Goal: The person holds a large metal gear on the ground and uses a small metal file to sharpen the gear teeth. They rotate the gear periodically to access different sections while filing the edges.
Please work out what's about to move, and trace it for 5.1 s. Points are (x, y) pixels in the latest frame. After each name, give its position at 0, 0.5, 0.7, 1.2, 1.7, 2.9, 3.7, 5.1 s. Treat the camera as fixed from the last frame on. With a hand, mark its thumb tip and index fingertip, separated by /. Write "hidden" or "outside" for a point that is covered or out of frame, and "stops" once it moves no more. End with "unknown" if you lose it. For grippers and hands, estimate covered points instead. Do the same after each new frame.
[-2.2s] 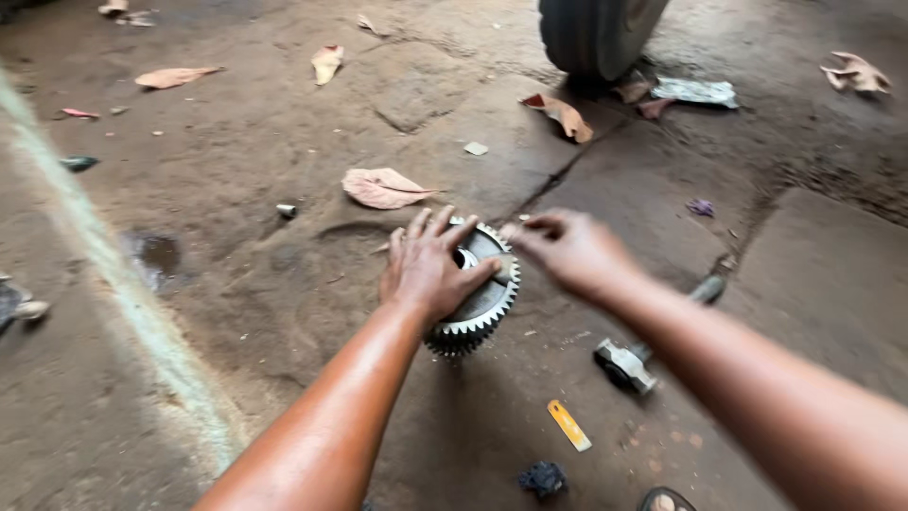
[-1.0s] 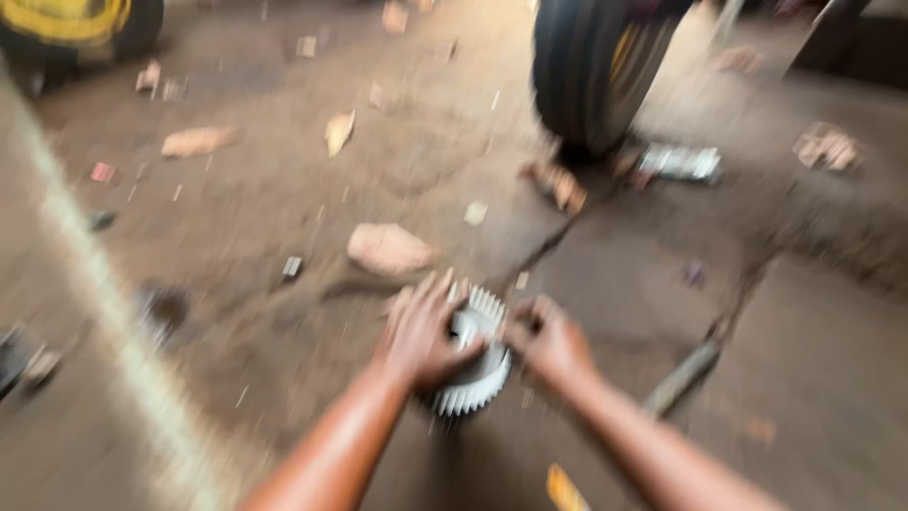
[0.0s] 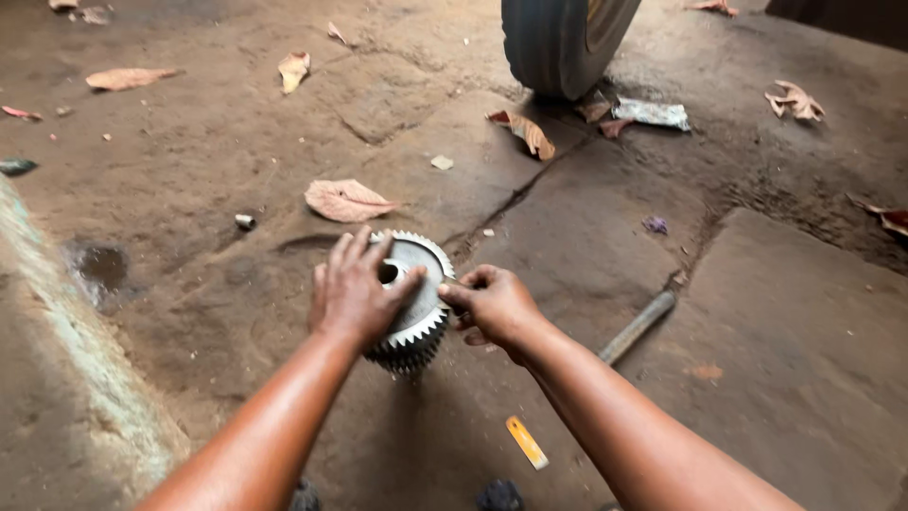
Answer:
small dark file piece: (447, 291) (460, 265) (454, 286) (454, 263) (459, 288) (468, 273) (459, 268) (459, 261)
left hand: (426, 272)/(389, 232) (437, 268)/(403, 225) (431, 268)/(396, 226) (430, 265)/(397, 223) (432, 268)/(398, 224) (438, 265)/(410, 221) (428, 267)/(402, 223) (427, 257)/(400, 215)
right hand: (441, 279)/(459, 287) (452, 268)/(473, 277) (446, 273)/(469, 284) (448, 263)/(468, 263) (453, 271)/(471, 275) stops

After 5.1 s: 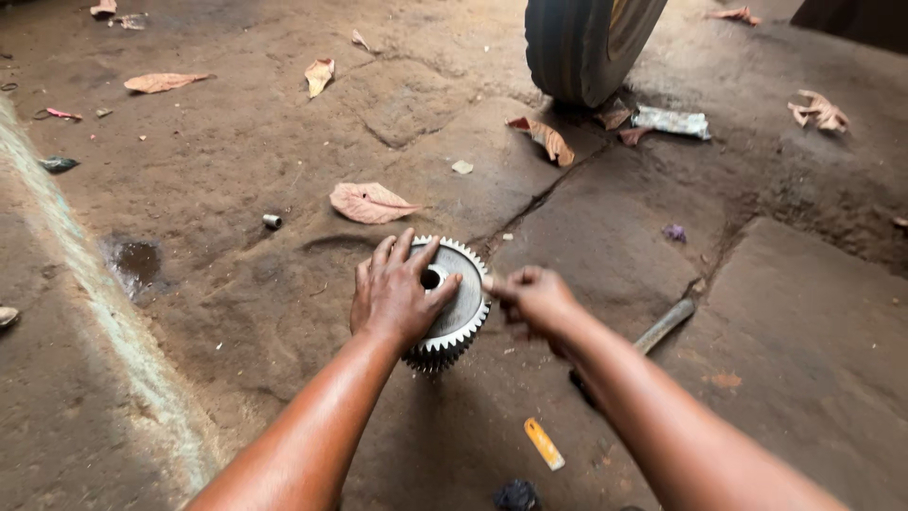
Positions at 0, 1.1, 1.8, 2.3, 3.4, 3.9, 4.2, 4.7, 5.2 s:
small dark file piece: (490, 284) (486, 321) (477, 328) (484, 309) (487, 289) (482, 300) (483, 298) (486, 288) (476, 290)
right hand: (483, 290)/(503, 300) (484, 304)/(505, 314) (477, 309)/(498, 325) (478, 306)/(497, 325) (479, 298)/(505, 328) (478, 295)/(498, 302) (479, 289)/(495, 298) (474, 288)/(501, 302) (470, 292)/(495, 306)

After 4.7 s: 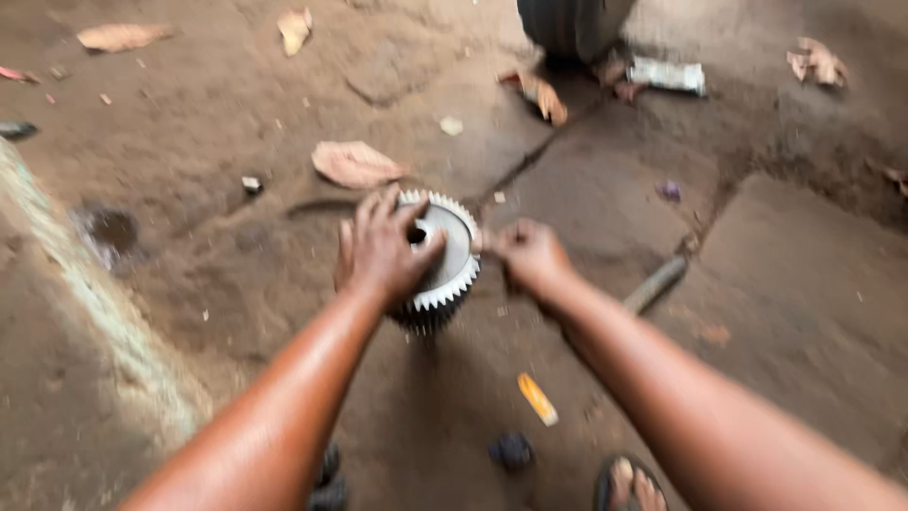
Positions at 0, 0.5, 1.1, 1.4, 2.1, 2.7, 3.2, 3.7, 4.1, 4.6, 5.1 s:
small dark file piece: (481, 241) (471, 244) (484, 230) (475, 243) (478, 249) hidden hidden hidden (510, 239) (475, 263) (482, 244)
right hand: (470, 242)/(497, 255) (465, 246)/(491, 260) (474, 242)/(503, 253) (470, 246)/(498, 259) (470, 243)/(496, 260) (765, 374)/(770, 381) unknown

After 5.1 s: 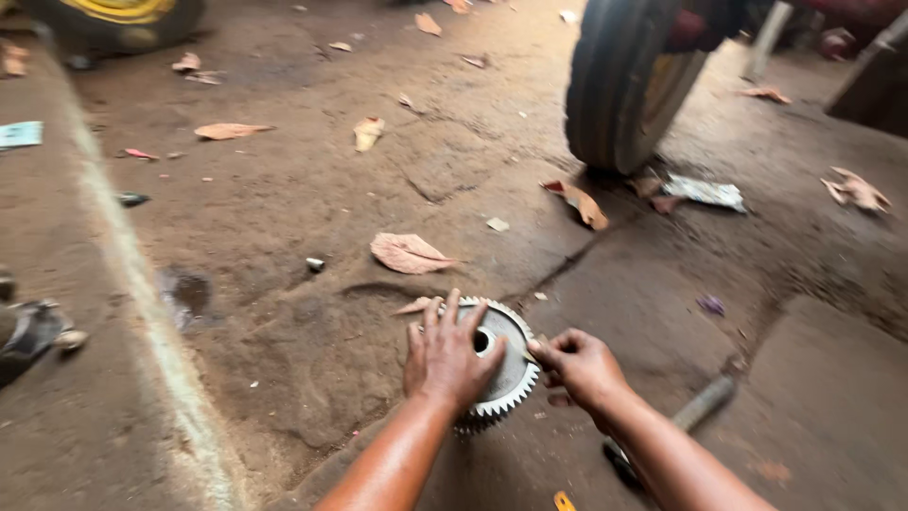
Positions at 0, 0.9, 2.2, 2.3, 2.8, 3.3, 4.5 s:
small dark file piece: (533, 348) (523, 389) (521, 368) (516, 381) (559, 367) (533, 350) (538, 363)
left hand: (504, 340)/(481, 298) (502, 344)/(480, 301) (499, 349)/(485, 303) (497, 354)/(491, 308) (501, 348)/(511, 320) (507, 338)/(492, 293) (512, 341)/(496, 299)
right hand: (528, 356)/(548, 371) (523, 368)/(542, 390) (520, 363)/(523, 375) (518, 373)/(522, 385) (553, 369)/(556, 374) (525, 359)/(539, 368) (528, 357)/(546, 370)

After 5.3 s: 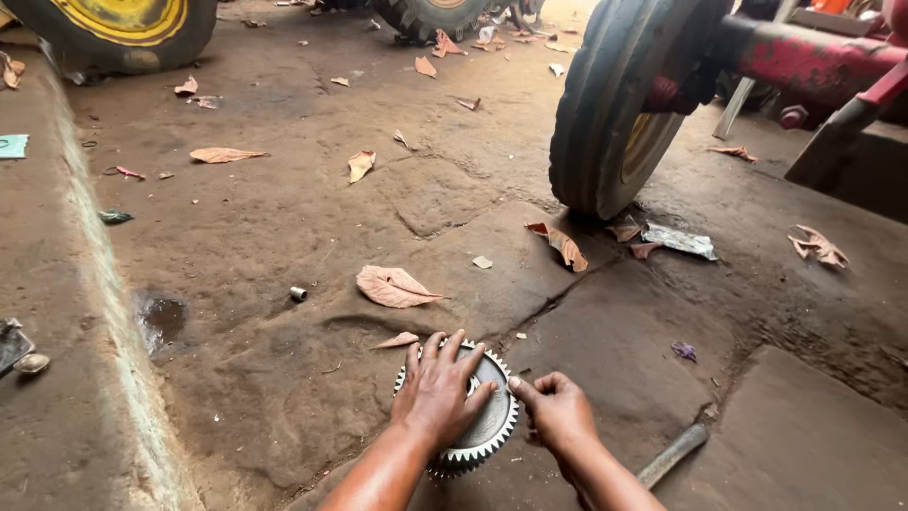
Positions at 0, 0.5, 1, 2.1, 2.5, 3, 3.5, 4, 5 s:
small dark file piece: (515, 383) (510, 425) (513, 385) (507, 392) (512, 387) (532, 384) (540, 389) (536, 393) (515, 397)
right hand: (511, 399)/(529, 415) (509, 402)/(527, 418) (507, 393)/(523, 410) (498, 400)/(522, 413) (514, 393)/(523, 392) (534, 390)/(541, 391) (531, 394)/(542, 399) (527, 398)/(534, 404) (515, 398)/(526, 415)

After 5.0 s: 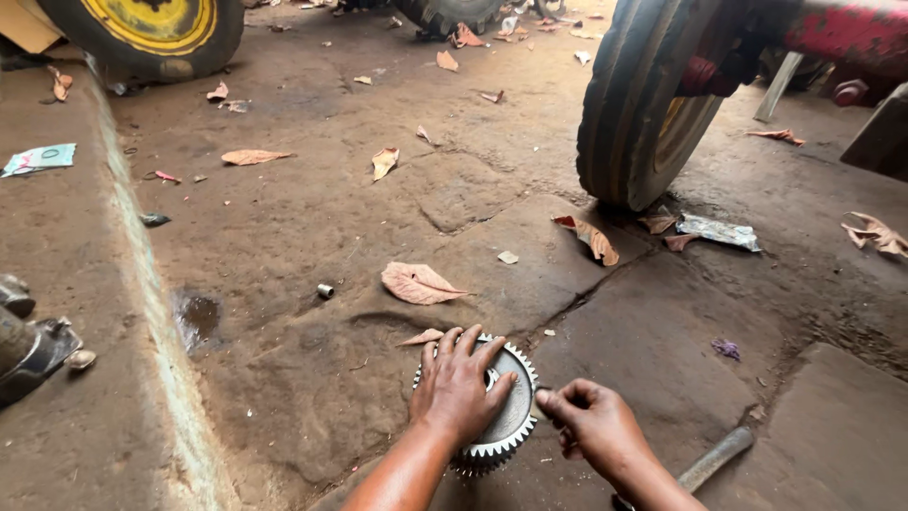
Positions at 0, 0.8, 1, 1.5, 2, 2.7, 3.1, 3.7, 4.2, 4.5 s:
small dark file piece: (543, 395) (535, 414) (540, 396) (537, 405) (537, 398) (531, 411) (526, 425) (542, 393) (529, 419) (528, 420)

